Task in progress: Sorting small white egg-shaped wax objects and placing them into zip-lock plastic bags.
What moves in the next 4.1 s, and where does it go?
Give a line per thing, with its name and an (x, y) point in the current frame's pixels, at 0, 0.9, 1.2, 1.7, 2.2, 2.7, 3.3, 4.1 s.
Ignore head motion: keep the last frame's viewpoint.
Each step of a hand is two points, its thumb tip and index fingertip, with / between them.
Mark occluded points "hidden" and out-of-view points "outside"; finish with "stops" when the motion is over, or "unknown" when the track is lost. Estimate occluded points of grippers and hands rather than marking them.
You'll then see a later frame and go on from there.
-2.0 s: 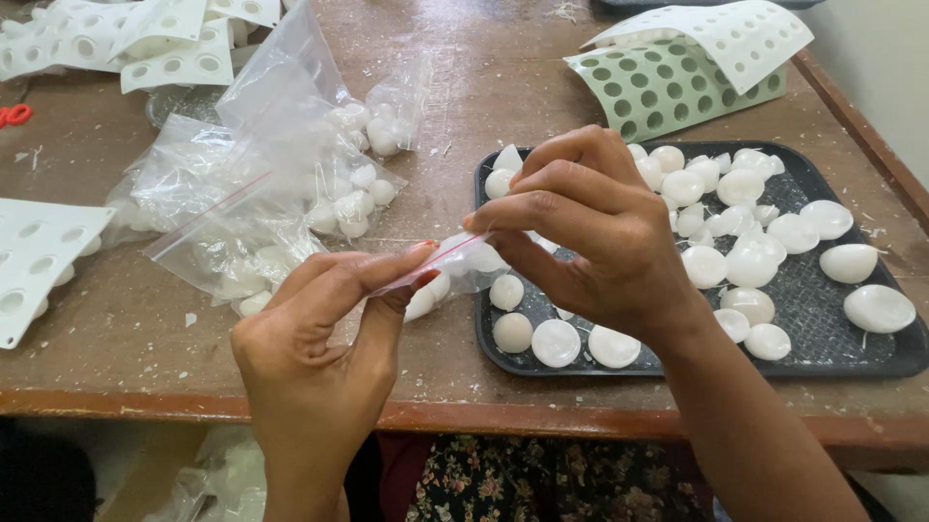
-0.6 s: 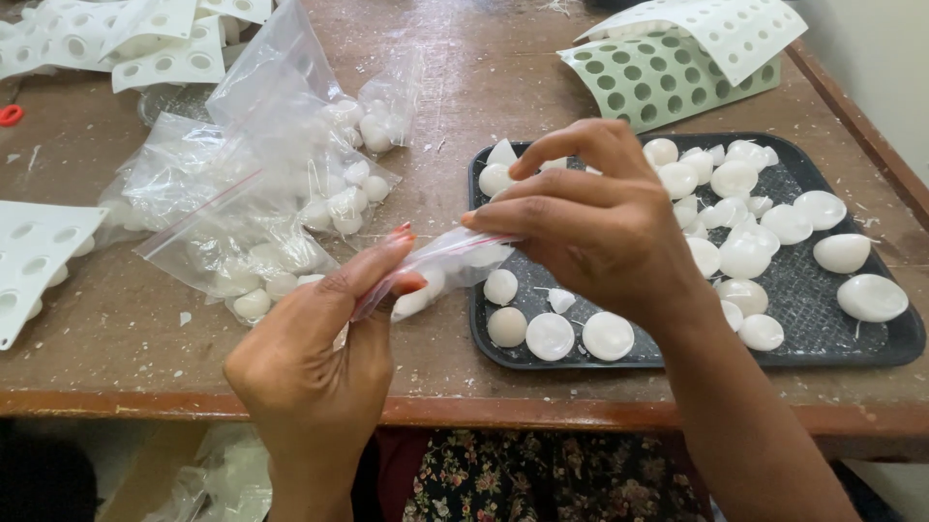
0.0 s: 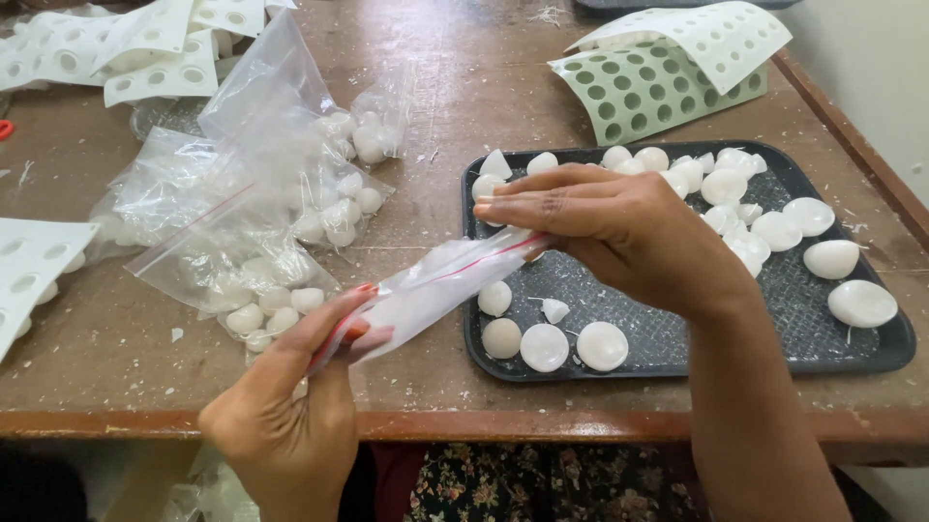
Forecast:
filled zip-lock bag with red strip: (433, 290) (418, 284) (436, 267) (331, 226) (316, 212) stops
medium white wax dome: (495, 297) (495, 297) (495, 297) (495, 297) (495, 297) (495, 297) (480, 285) (486, 286)
large white wax dome with wick: (601, 347) (601, 347) (601, 347) (601, 347) (601, 347) (601, 347) (596, 310) (645, 337)
small white wax dome: hidden (527, 248) (527, 248) (527, 248) (527, 248) (527, 248) (527, 248) (512, 281)
left hand: (350, 325)/(354, 284) (472, 351)/(417, 308) (438, 297)/(398, 209) (350, 235)/(260, 153) (356, 225)/(325, 166) (504, 330)/(472, 200) (480, 342)/(504, 288) (528, 310)/(532, 270)
right hand: (526, 237)/(490, 212) (511, 185)/(490, 165) (493, 193)/(501, 104) (509, 180)/(514, 109) (690, 223)/(706, 188) (704, 352)/(709, 317) (607, 330)/(587, 304) (567, 292)/(570, 260)

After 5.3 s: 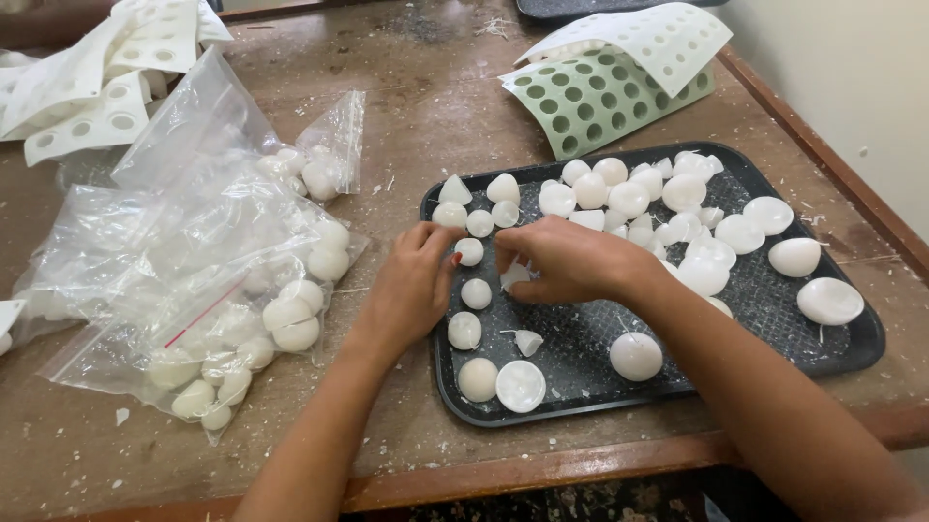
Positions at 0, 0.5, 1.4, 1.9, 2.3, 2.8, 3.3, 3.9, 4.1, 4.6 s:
medium white wax dome: (464, 331) (464, 331) (464, 331) (464, 331) (464, 331) (464, 331) (464, 331) (464, 331) (462, 329) (462, 306)
tiny white wax cone: (527, 342) (527, 342) (527, 342) (527, 342) (527, 342) (527, 342) (527, 342) (527, 342) (520, 339) (563, 308)
small white wax dome: (515, 277) (510, 296) (514, 294) (503, 292) (488, 281) stops
small white wax dome: (469, 251) (464, 248) (457, 265) (459, 269) (456, 259) stops
small white wax dome: (480, 223) (480, 223) (492, 251) (491, 258) (483, 251) stops
small white wax dome: (505, 213) (505, 213) (505, 213) (505, 213) (505, 216) (505, 219) (480, 252) (474, 261) stops
left hand: (458, 260)/(462, 236) (462, 258)/(456, 227) (465, 273)/(466, 239) (474, 306)/(465, 249) (463, 285)/(465, 241) (465, 277)/(462, 239) (463, 283)/(468, 240) (455, 305)/(449, 272) (457, 358)/(459, 309) (463, 327)/(453, 291)
right hand: (519, 294)/(509, 268) (522, 304)/(510, 276) (503, 265)/(481, 248) (507, 302)/(475, 244) (504, 262)/(479, 218) (510, 234)/(496, 205) (490, 269)/(483, 240) (516, 294)/(512, 262) (518, 349)/(514, 320) (564, 323)/(555, 306)

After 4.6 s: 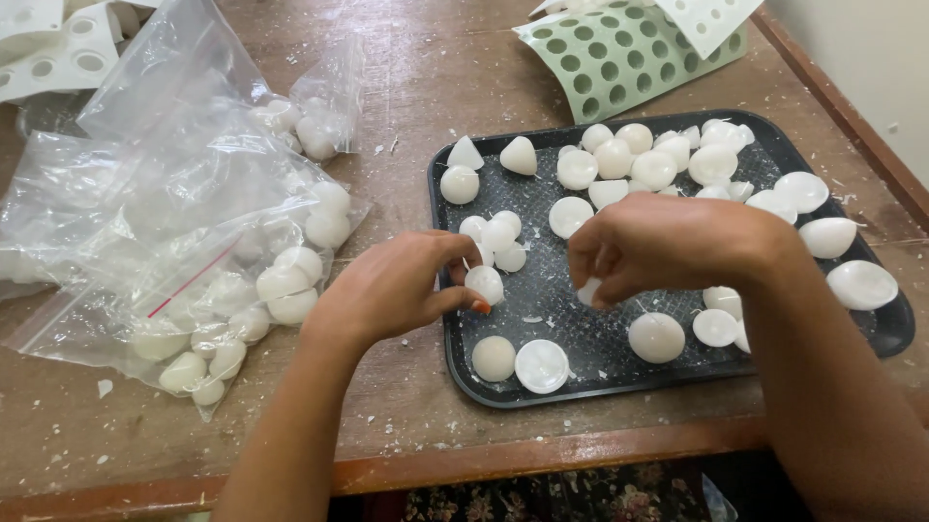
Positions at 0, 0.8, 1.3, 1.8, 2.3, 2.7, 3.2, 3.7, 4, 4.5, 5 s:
medium white wax dome: (483, 286) (487, 263) (482, 283) (483, 295) (482, 296) (482, 296) (480, 294) (478, 300) (474, 291) (508, 248) (658, 236)
beige wax dome: (493, 358) (493, 358) (493, 358) (493, 358) (493, 358) (493, 334) stops
large white wax dome: (541, 365) (541, 365) (537, 363) (548, 301) (538, 296) (532, 308) (527, 302) stops
tiny white wax cone: (591, 291) (632, 289) (625, 303) (619, 318) stops
left hand: (480, 308)/(469, 268) (492, 291)/(472, 249) (483, 309)/(470, 269) (483, 318)/(470, 280) (488, 326)/(467, 277) (476, 364)/(459, 328) (475, 304)/(458, 286) (471, 316)/(458, 280) (472, 311)/(461, 273) (513, 273)/(483, 234) (505, 258)/(483, 224)
right hand: (590, 307)/(579, 289) (632, 300)/(628, 283) (557, 403)/(541, 338) (544, 275)/(556, 283) (556, 326)/(544, 285) (547, 332)/(540, 289) (548, 312)/(531, 273) (535, 295)/(521, 272) (535, 281)/(522, 261) (527, 262)/(509, 222) (660, 234)/(635, 222)

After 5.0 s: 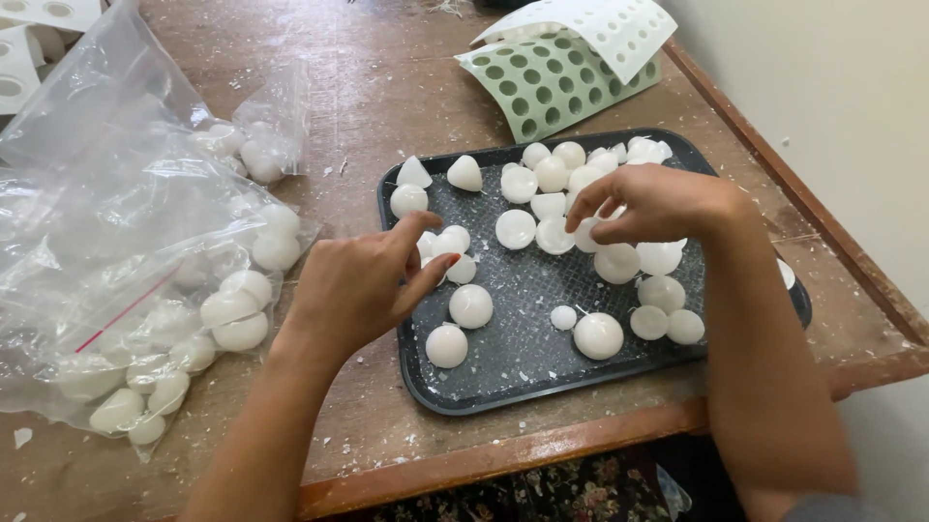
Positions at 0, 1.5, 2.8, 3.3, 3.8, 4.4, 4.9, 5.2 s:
small clear zip-lock bag: hidden hidden outside (687, 302) (555, 441) (506, 449) (515, 512) (506, 491)
left hand: (452, 260)/(430, 229) (492, 280)/(503, 255) (518, 285)/(526, 257) (690, 443)/(631, 276) (475, 427)/(468, 413) (454, 437)/(392, 364) (533, 442)/(515, 421) (465, 392)/(445, 391)
right hand: (594, 232)/(573, 223) outside outside (769, 343)/(727, 322) (625, 367)/(578, 335) (585, 439)/(575, 361) (585, 479)/(574, 394) (597, 468)/(581, 405)

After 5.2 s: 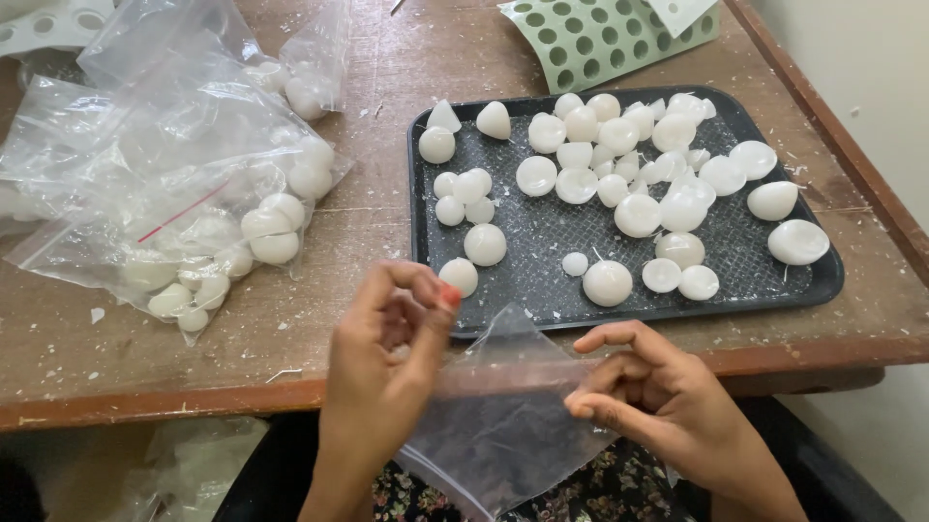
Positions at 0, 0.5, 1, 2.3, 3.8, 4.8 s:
small clear zip-lock bag: (501, 418) (548, 321) (599, 343) (501, 150) (428, 106) (416, 160)
small white wax dome: (446, 184) (446, 184) (446, 184) (446, 184) (446, 184) (464, 159)
small white wax dome: (478, 180) (478, 180) (478, 180) hidden hidden (499, 173)
left hand: (466, 314)/(449, 314) (435, 334)/(404, 278) (489, 362)/(476, 306) (508, 169)/(505, 135) (380, 116)/(407, 61) (386, 161)/(416, 120)
right hand: (589, 406)/(582, 350) (639, 321)/(637, 282) (681, 360)/(666, 319) (499, 195)/(512, 132) (476, 128)/(473, 107) (475, 215)/(451, 148)

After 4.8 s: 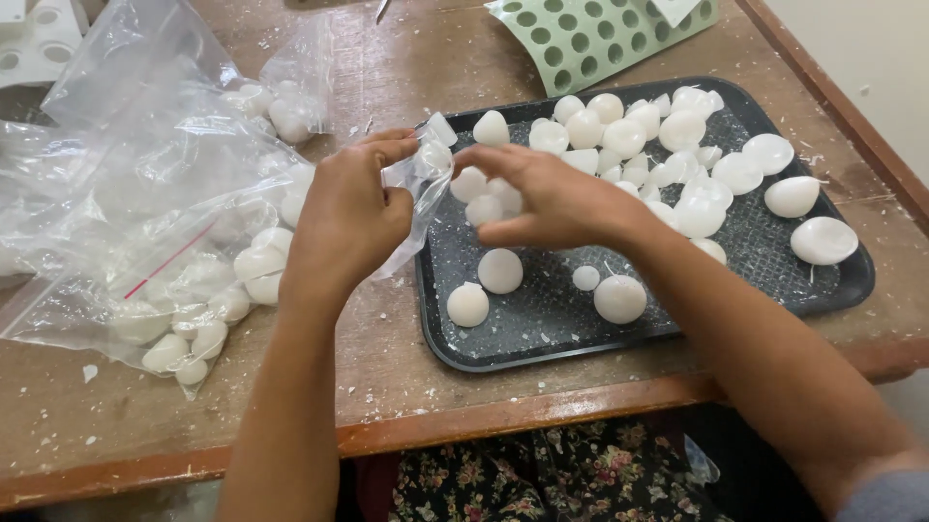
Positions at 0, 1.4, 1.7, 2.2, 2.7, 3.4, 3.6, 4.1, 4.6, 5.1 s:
small clear zip-lock bag: (417, 188) (444, 213) (355, 139) (405, 169) (445, 187) (463, 219) (472, 198) (495, 178) (488, 180) (489, 192)
left hand: (385, 192)/(414, 145) (440, 206)/(456, 134) (329, 136)/(333, 64) (367, 156)/(400, 84) (407, 182)/(464, 107) (430, 200)/(435, 205) (445, 188)/(428, 175) (430, 143)/(419, 98) (416, 140)/(426, 125) (463, 151)/(454, 142)
right hand: (483, 241)/(452, 170) (475, 190)/(471, 114) (468, 203)/(460, 180) (461, 227)/(454, 203) (494, 144)/(502, 92) (519, 205)/(515, 165) (530, 158)/(539, 133) (567, 120)/(565, 90) (543, 121)/(549, 115) (516, 149)/(519, 136)

